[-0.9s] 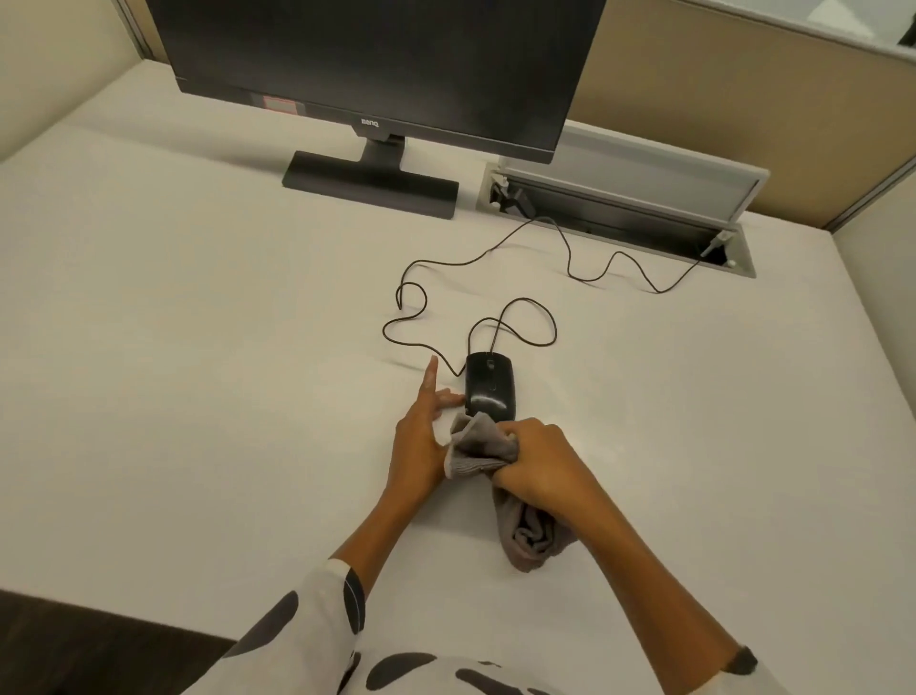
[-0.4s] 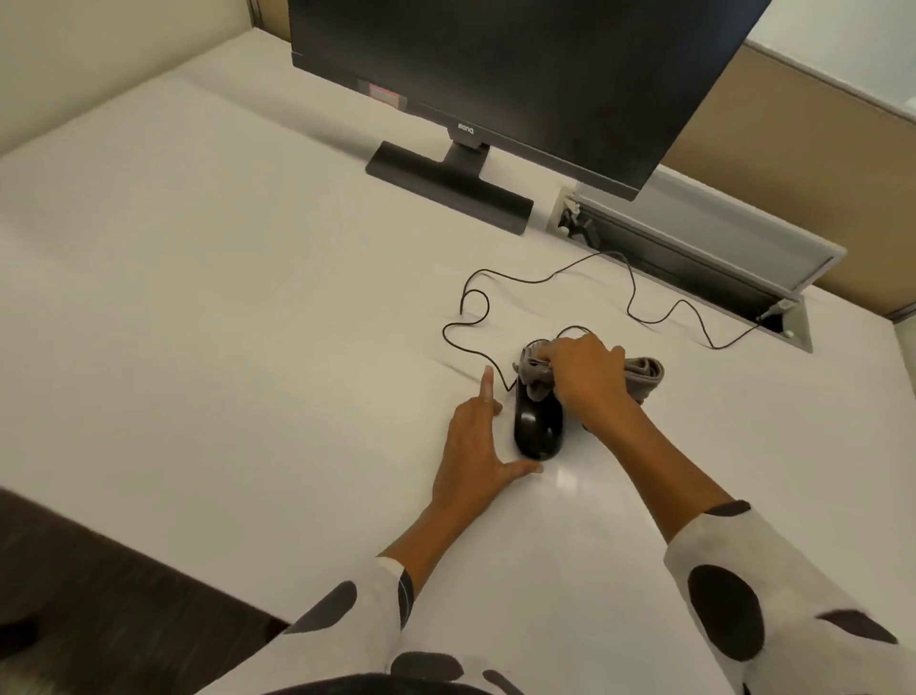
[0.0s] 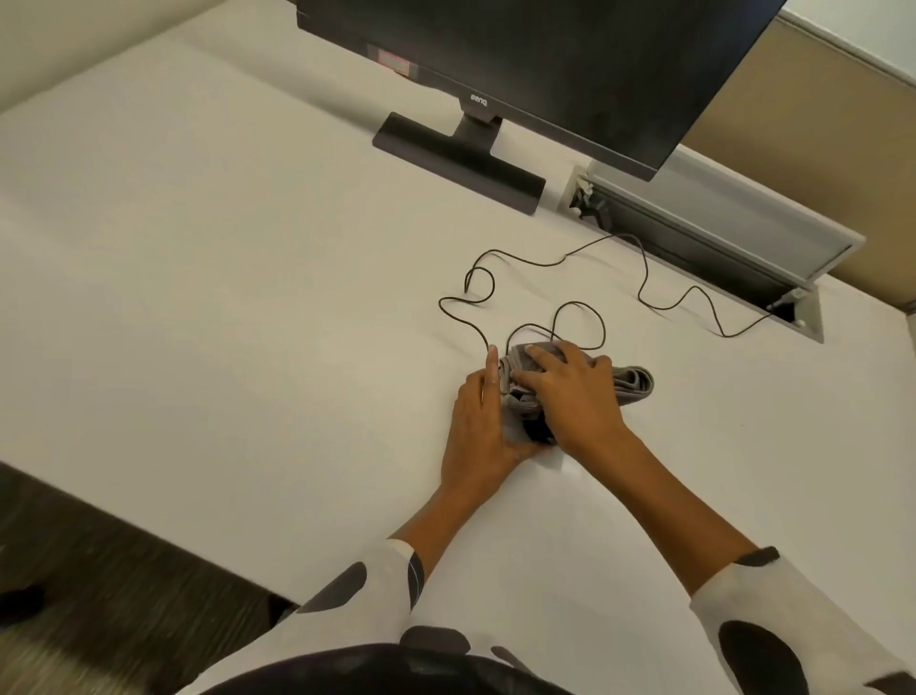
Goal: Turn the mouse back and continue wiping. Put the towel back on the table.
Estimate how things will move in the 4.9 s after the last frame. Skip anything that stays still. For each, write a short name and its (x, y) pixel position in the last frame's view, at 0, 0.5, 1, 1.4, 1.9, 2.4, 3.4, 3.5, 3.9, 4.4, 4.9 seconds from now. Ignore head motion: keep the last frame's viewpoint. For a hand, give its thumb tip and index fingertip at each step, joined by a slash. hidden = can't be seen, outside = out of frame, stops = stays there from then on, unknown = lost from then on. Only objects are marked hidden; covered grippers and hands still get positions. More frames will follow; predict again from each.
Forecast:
grey towel: (572, 383) (571, 437) (572, 491) (611, 489) (688, 451) (605, 387) (593, 461) (594, 471) (599, 498) (684, 443) (704, 437)
black wired mouse: (535, 414) (553, 387) (556, 397) (556, 397) (562, 390) (558, 389) (552, 389) (552, 388) (560, 385) (566, 391) (566, 383)
left hand: (557, 439)/(492, 346) (522, 426)/(500, 353) (515, 462)/(510, 378) (529, 439)/(520, 356) (591, 411)/(544, 332) (576, 418)/(527, 339) (564, 433)/(518, 338) (557, 417)/(532, 347) (548, 433)/(521, 352) (558, 424)/(556, 366) (678, 394)/(661, 392)
right hand: (533, 417)/(517, 373) (534, 466)/(516, 414) (532, 496)/(518, 454) (604, 480)/(577, 449) (680, 440)/(679, 406) (601, 371)/(575, 342) (588, 441)/(578, 410) (584, 452)/(572, 427) (600, 476)/(581, 462) (679, 433)/(681, 410) (689, 418)/(670, 399)

